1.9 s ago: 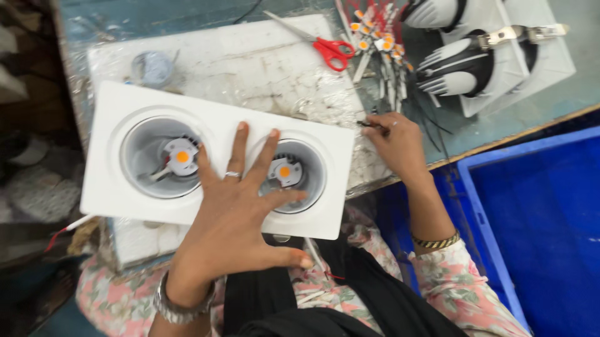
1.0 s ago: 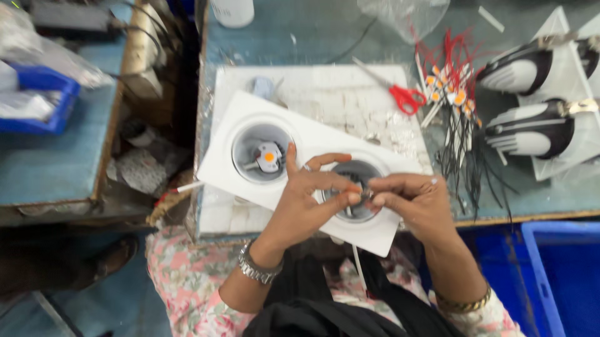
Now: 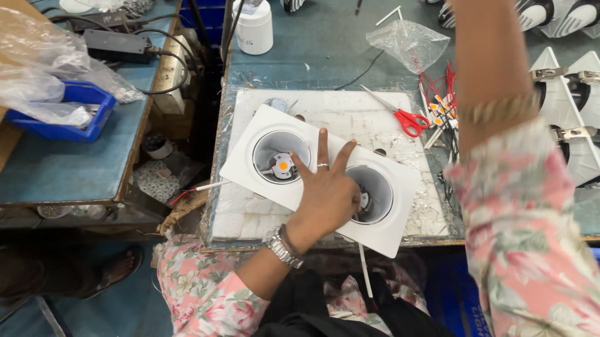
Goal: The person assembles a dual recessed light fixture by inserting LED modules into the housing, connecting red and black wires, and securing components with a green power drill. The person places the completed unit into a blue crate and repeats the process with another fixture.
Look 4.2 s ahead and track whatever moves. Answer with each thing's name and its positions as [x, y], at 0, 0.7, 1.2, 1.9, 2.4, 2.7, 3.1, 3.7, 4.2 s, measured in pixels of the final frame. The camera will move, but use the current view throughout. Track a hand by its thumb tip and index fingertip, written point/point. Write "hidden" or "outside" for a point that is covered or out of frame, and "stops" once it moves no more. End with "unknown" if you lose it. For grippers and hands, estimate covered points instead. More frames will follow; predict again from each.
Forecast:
white dual light fixture with orange LEDs: [321, 181] [308, 175] [303, 181] [302, 180] [301, 180] [301, 180] [301, 179] [309, 179] [309, 183]
green power drill: [380, 44] [407, 104] [421, 151] [413, 154] [409, 154] [404, 157] [407, 173] [446, 139] [421, 163]
left hand: [354, 208]/[350, 207] [338, 200]/[335, 207] [339, 197]/[336, 207] [340, 199]/[338, 205] [341, 199]/[339, 205] [340, 197]/[339, 201] [343, 198]/[342, 202] [348, 234]/[330, 221] [327, 224]/[328, 226]

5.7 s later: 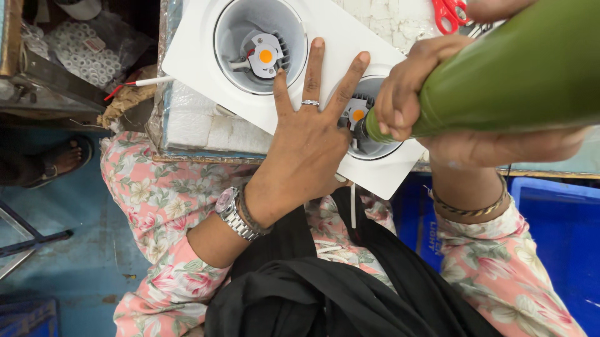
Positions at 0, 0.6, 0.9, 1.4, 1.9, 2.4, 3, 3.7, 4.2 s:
white dual light fixture with orange LEDs: [309, 83] [310, 83] [315, 87] [315, 84] [315, 79] [314, 77] [319, 79] [365, 113] [365, 113]
green power drill: [492, 84] [495, 128] [510, 85] [512, 101] [506, 123] [544, 67] hidden hidden hidden
small black clip with screw: hidden hidden hidden hidden hidden hidden [456, 96] [442, 96] [373, 110]
left hand: [326, 158]/[328, 156] [333, 172]/[329, 154] [327, 161]/[327, 156] [329, 149]/[331, 146] [332, 146]/[335, 147] [331, 157]/[330, 155] [326, 154]/[346, 140] [397, 113]/[404, 83] [377, 118]/[380, 102]
right hand: outside/[436, 64] [544, 204]/[453, 70] outside/[476, 61] outside/[505, 65] outside/[516, 67] outside/[486, 77] [455, 99]/[458, 86] [449, 102]/[450, 85] [384, 122]/[376, 106]

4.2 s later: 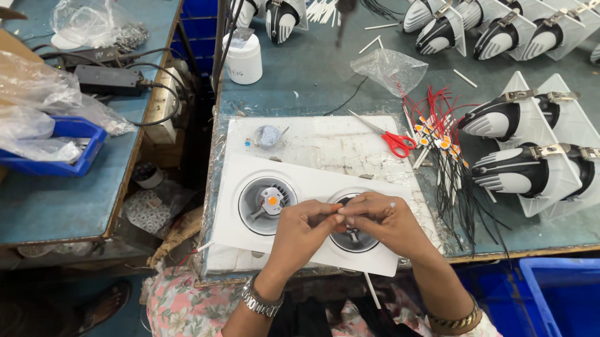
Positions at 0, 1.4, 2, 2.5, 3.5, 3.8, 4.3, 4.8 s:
white dual light fixture with orange LEDs: [310, 213] [310, 213] [310, 213] [357, 198] [351, 187] stops
small black clip with screw: [339, 213] [334, 212] [258, 201] [321, 215] hidden hidden hidden hidden
left hand: [339, 217]/[341, 207] [327, 219]/[328, 206] [254, 206]/[253, 196] [315, 223]/[313, 217] [313, 218]/[307, 223] [314, 213]/[310, 218] [317, 213]/[315, 216] [315, 210]/[312, 212]
right hand: [352, 220]/[343, 211] [340, 217]/[337, 210] [376, 206]/[402, 179] [413, 186]/[406, 150] [395, 152]/[398, 145] [396, 160]/[390, 140] [409, 116]/[399, 107] unknown

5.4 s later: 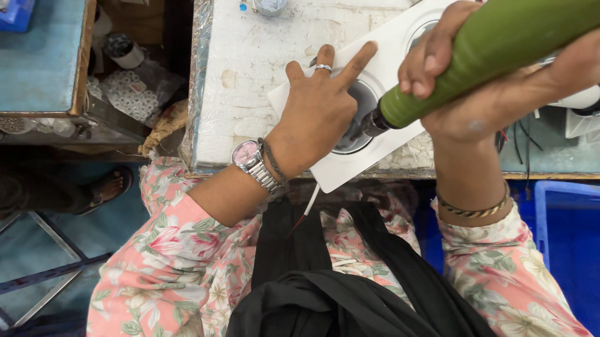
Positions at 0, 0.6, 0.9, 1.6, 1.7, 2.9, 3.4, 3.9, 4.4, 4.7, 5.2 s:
white dual light fixture with orange LEDs: [390, 87] [391, 89] [391, 90] [389, 94] [390, 94] [392, 99] [394, 97] [396, 103] [396, 102] [395, 98] [394, 96]
green power drill: [487, 51] [472, 58] [474, 59] [478, 78] [488, 62] [470, 87] [464, 75] [490, 99] [486, 96] [484, 85] [471, 96]
left hand: [336, 109]/[329, 114] [338, 114]/[332, 120] [337, 114]/[332, 121] [339, 119]/[332, 118] [342, 155]/[319, 133] [338, 201]/[314, 155] [341, 200]/[318, 156] [344, 203]/[326, 149] [343, 198]/[326, 142] [336, 194]/[316, 146] [337, 193]/[309, 147]
right hand: outside/[453, 70] [571, 84]/[443, 57] [588, 95]/[452, 58] [566, 114]/[458, 45] [597, 102]/[461, 57] [575, 140]/[473, 51] [539, 123]/[410, 85] [495, 171]/[415, 65] [504, 163]/[412, 63] [574, 143]/[430, 90] [554, 154]/[432, 75]

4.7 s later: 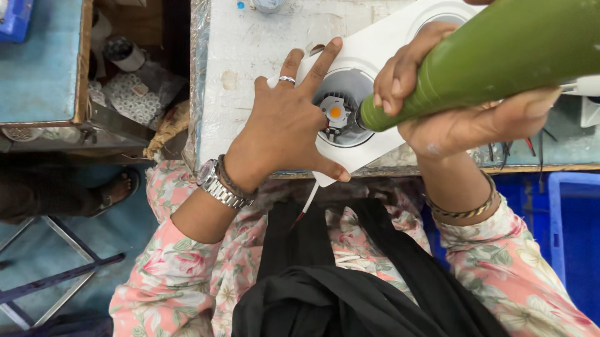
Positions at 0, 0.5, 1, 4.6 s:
white dual light fixture with orange LEDs: [394, 80] [390, 77] [395, 75] outside
green power drill: [478, 58] [465, 71] [466, 92] hidden
left hand: [335, 182]/[313, 134] [335, 182]/[305, 136] [336, 185]/[304, 139] [238, 78]/[215, 80]
right hand: [576, 116]/[422, 68] [557, 129]/[423, 52] [534, 142]/[427, 49] outside

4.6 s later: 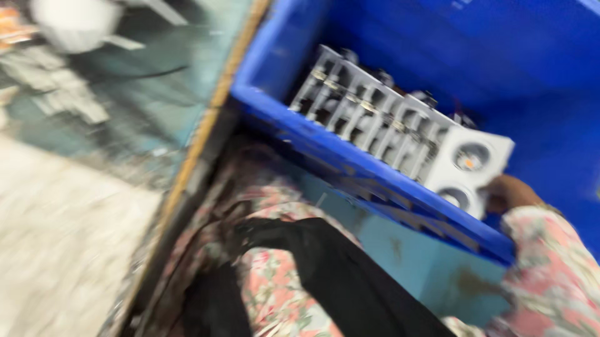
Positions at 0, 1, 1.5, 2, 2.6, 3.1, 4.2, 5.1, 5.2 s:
white dual light fixture without LEDs: hidden outside outside outside [86, 294] [37, 318] [36, 322] [41, 316] [44, 316]
left hand: [11, 298]/[12, 315] outside outside outside [21, 289]/outside outside outside outside outside
right hand: [475, 175]/[487, 190] outside outside [149, 316]/outside unknown

